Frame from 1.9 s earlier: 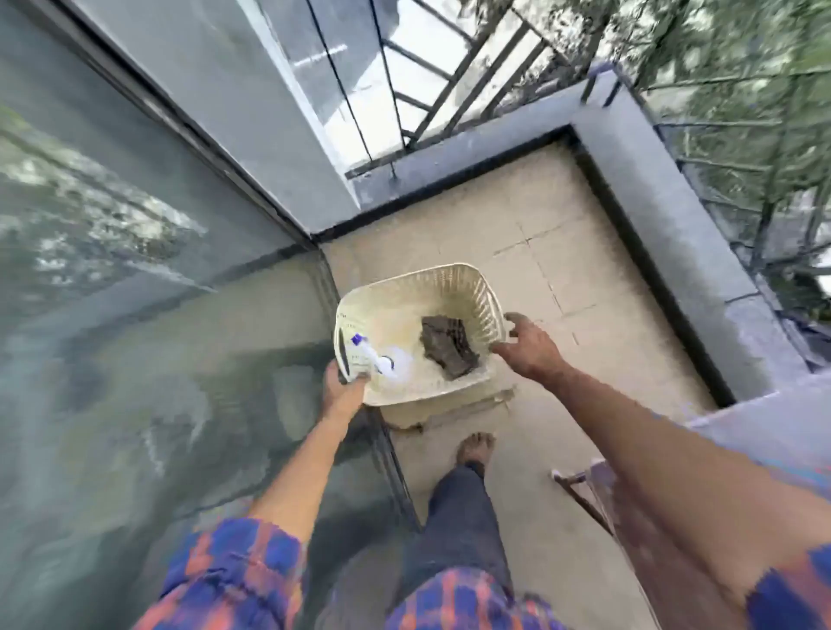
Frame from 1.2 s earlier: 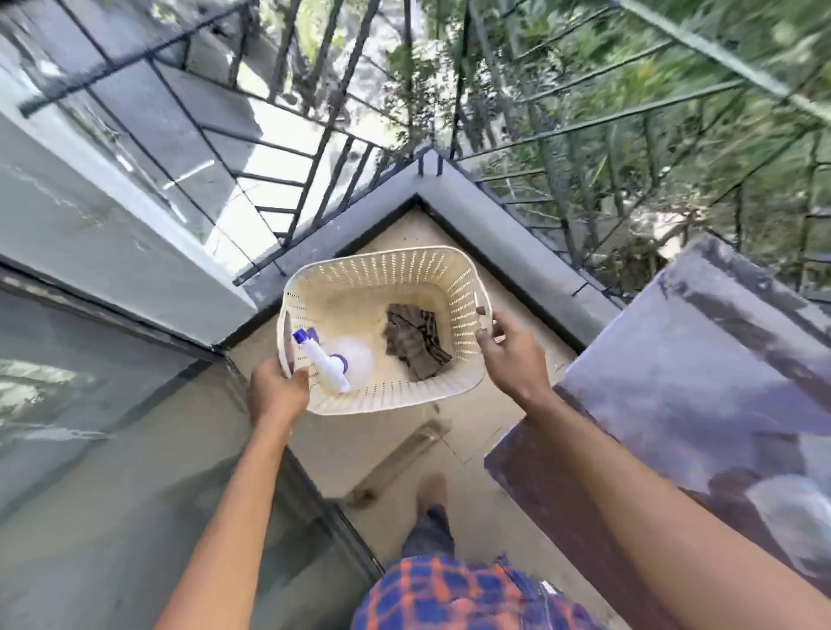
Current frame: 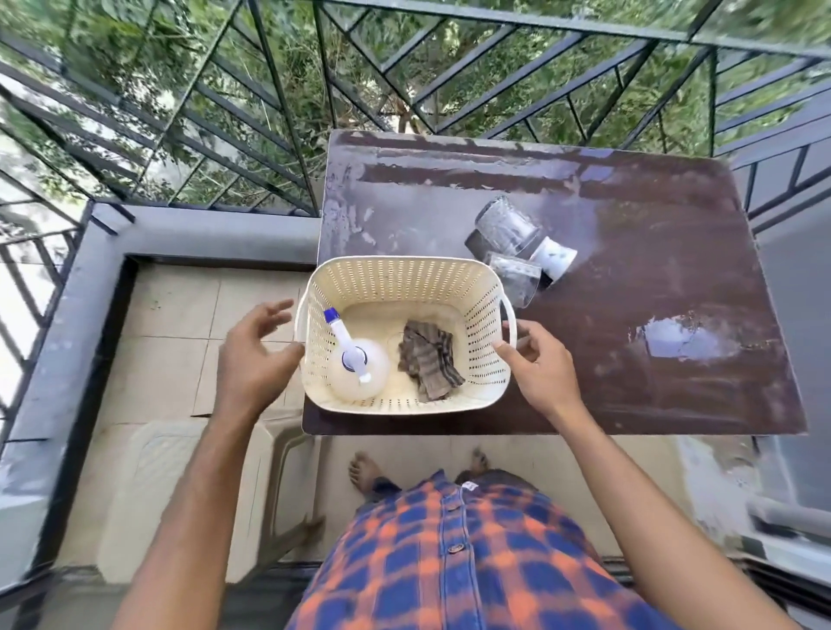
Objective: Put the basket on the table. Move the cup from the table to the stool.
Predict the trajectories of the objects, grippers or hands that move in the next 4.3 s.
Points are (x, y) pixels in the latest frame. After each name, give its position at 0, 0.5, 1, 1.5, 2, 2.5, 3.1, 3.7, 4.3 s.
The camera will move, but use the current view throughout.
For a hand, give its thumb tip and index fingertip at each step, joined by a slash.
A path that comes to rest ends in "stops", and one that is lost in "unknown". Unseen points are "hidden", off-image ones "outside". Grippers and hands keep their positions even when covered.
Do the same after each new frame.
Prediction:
clear glass tumbler: (513, 278) (513, 278) (510, 285) (508, 288) (450, 182) outside (124, 569) (133, 542) (127, 537)
clear textured glass tumbler: (508, 227) (508, 227) (508, 227) (507, 210) (509, 113) (76, 270) (168, 483) (155, 476) (159, 472)
left hand: (301, 345)/(295, 306) (462, 286)/(465, 267) (513, 287)/(511, 261) (512, 309)/(509, 258) (503, 200)/(448, 165) (17, 408)/outside (153, 553)/(93, 582) (161, 528)/(100, 557) (43, 495)/(28, 493)
right hand: (494, 341)/(500, 331) (567, 292)/(562, 295) (525, 227)/(534, 201) (503, 205)/(509, 180) (522, 97)/(507, 98) (47, 299)/(41, 220) (165, 509)/(137, 480) (159, 490)/(123, 481) (97, 441)/(96, 425)

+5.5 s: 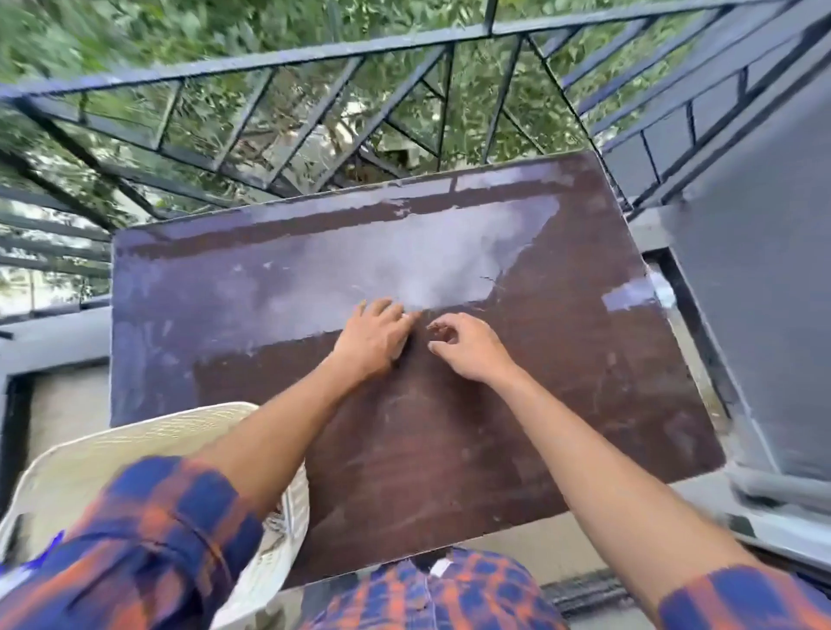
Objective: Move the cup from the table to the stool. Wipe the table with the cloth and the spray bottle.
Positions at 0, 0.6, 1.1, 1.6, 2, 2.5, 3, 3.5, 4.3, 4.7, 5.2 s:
white spray bottle with blue nozzle: (64, 580) (64, 580) (64, 580) (64, 580) (64, 580) (64, 580) (64, 580) (64, 580) (123, 510) (31, 563) (265, 511)
brown checked cloth: (273, 526) (273, 526) (273, 526) (273, 526) (273, 526) (273, 526) (273, 526) (273, 526) (248, 500) (208, 523) (412, 463)
small white cup: (400, 338) (190, 313) outside outside outside outside outside outside outside outside hidden
left hand: (391, 346)/(414, 310) (248, 322)/(191, 288) outside outside outside outside outside outside/(10, 552) (122, 481)/(127, 461) outside/(13, 471) (200, 430)/(244, 418)
right hand: (431, 348)/(428, 333) (329, 328)/(322, 330) outside outside outside outside outside (190, 566)/(198, 530) (208, 528)/(232, 468) (180, 517)/(189, 489) (412, 456)/(410, 431)

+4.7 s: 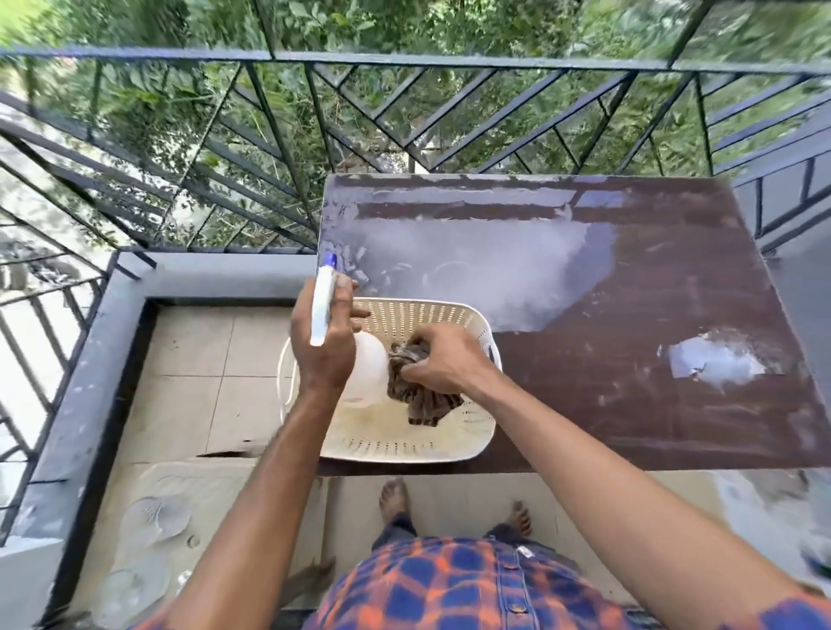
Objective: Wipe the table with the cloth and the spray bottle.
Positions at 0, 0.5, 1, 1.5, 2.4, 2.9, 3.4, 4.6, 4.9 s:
white spray bottle with blue nozzle: (348, 351) (549, 330) (686, 330) (573, 240) (678, 243) (719, 265) (669, 290) (686, 335) (733, 340)
brown checked cloth: (421, 383) (619, 354) (762, 363) (714, 272) (754, 269) (787, 282) (771, 291) (784, 316) (796, 325)
left hand: (344, 278)/(355, 282) (554, 247)/(561, 257) (699, 244)/(714, 260) (593, 179)/(599, 181) (699, 185)/(705, 186) (753, 213)/(754, 215) (687, 226)/(690, 227) (704, 270)/(708, 270) (764, 278)/(764, 279)
right hand: (410, 368)/(412, 353) (623, 344)/(621, 327) (771, 355)/(764, 338) (718, 263)/(710, 251) (760, 261)/(747, 251) (794, 273)/(774, 262) (784, 280)/(755, 271) (790, 307)/(769, 295) (803, 318)/(785, 304)

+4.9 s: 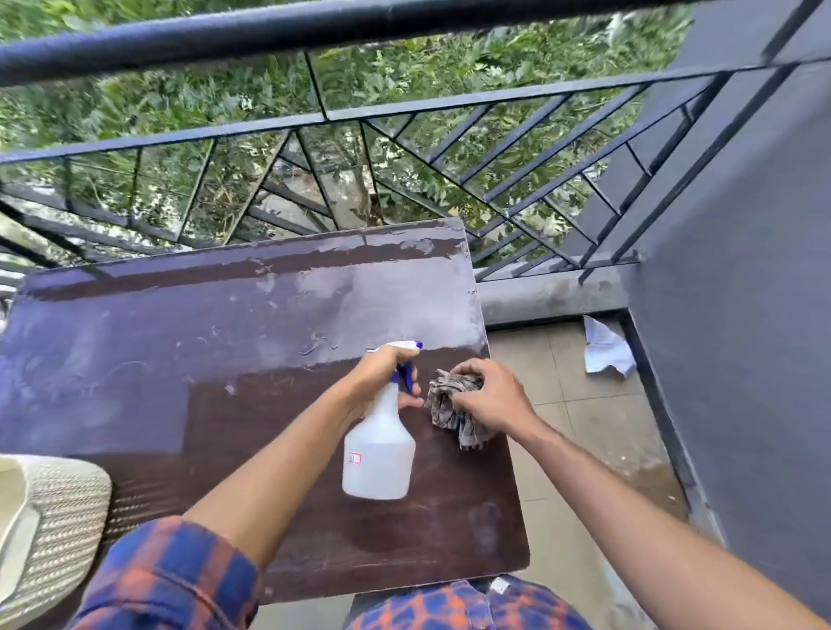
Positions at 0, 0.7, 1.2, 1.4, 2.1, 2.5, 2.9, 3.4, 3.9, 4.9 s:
white spray bottle with blue nozzle: (380, 434) (368, 413) (331, 357) (316, 330) (237, 335) (237, 340) (216, 339) (177, 353) (176, 363) (172, 394)
brown checked cloth: (457, 407) (465, 342) (442, 232) (437, 230) (328, 253) (421, 224) (365, 246) (237, 259) (236, 245) (289, 245)
left hand: (414, 357)/(418, 356) (391, 330)/(394, 329) (342, 279)/(348, 286) (330, 259)/(336, 274) (246, 259)/(254, 275) (236, 265)/(248, 282) (216, 264)/(227, 279) (174, 277)/(189, 292) (168, 286)/(184, 302) (164, 311)/(184, 322)
right hand: (454, 400)/(448, 381) (460, 358)/(468, 327) (436, 244)/(448, 225) (426, 246)/(439, 224) (326, 267)/(328, 245) (408, 231)/(432, 214) (361, 262)/(361, 244) (237, 273)/(238, 252) (229, 258)/(236, 240) (284, 255)/(292, 235)

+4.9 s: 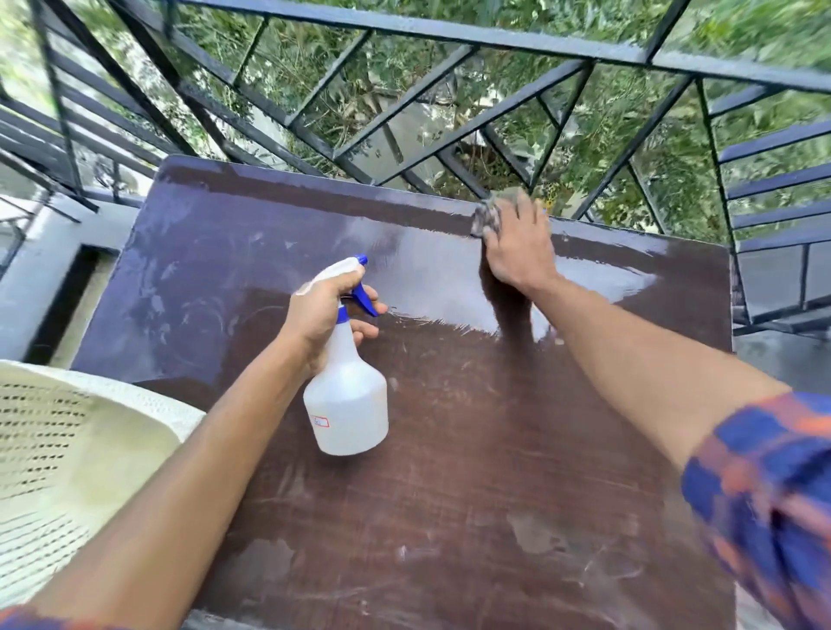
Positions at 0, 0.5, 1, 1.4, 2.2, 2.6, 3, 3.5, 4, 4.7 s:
white spray bottle with blue nozzle: (345, 381) (349, 426) (361, 471) (387, 500) (509, 489) (565, 471) (572, 462) (538, 441) (481, 362) (367, 331)
brown checked cloth: (496, 216) (495, 295) (465, 366) (415, 362) (598, 422) (669, 339) (690, 353) (697, 366) (690, 248) (422, 218)
left hand: (361, 272)/(373, 290) (365, 309)/(379, 330) (382, 345)/(396, 369) (413, 368)/(426, 385) (552, 372)/(557, 396) (616, 364)/(619, 391) (626, 354)/(628, 380) (589, 335)/(594, 362) (522, 263)/(527, 286) (386, 231)/(394, 252)
right hand: (488, 228)/(500, 203) (489, 316)/(496, 287) (465, 394)/(465, 358) (422, 397)/(410, 359) (593, 454)/(598, 414) (654, 354)/(670, 318) (682, 368)/(698, 340) (675, 380)/(697, 356) (665, 251)/(696, 238) (416, 240)/(423, 209)

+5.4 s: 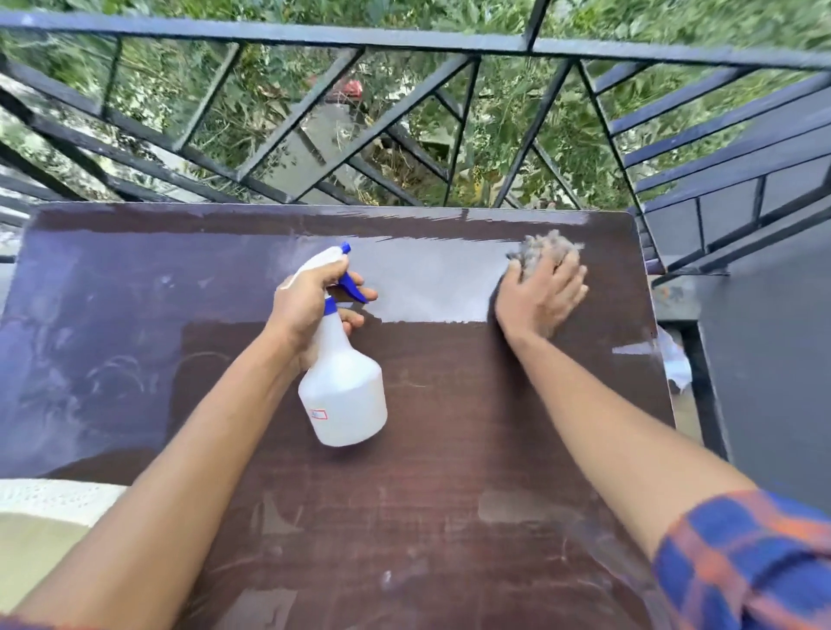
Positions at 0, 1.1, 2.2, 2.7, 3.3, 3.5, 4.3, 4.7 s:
white spray bottle with blue nozzle: (340, 372) (407, 449) (452, 566) (314, 568) (262, 586) (261, 604) (283, 609) (355, 623)
brown checked cloth: (545, 256) (624, 316) (578, 397) (595, 364) (340, 395) (427, 429) (598, 446) (471, 426)
left hand: (347, 262)/(360, 282) (413, 332)/(426, 350) (469, 427)/(478, 446) (326, 426)/(339, 450) (270, 445)/(282, 467) (274, 459)/(284, 481) (312, 470)/(320, 492) (389, 483)/(394, 505)
right hand: (515, 267)/(553, 250) (599, 336)/(627, 317) (560, 422)/(581, 388) (571, 378)/(606, 359) (336, 428)/(341, 384) (420, 449)/(429, 409) (579, 456)/(616, 443) (462, 455)/(479, 420)

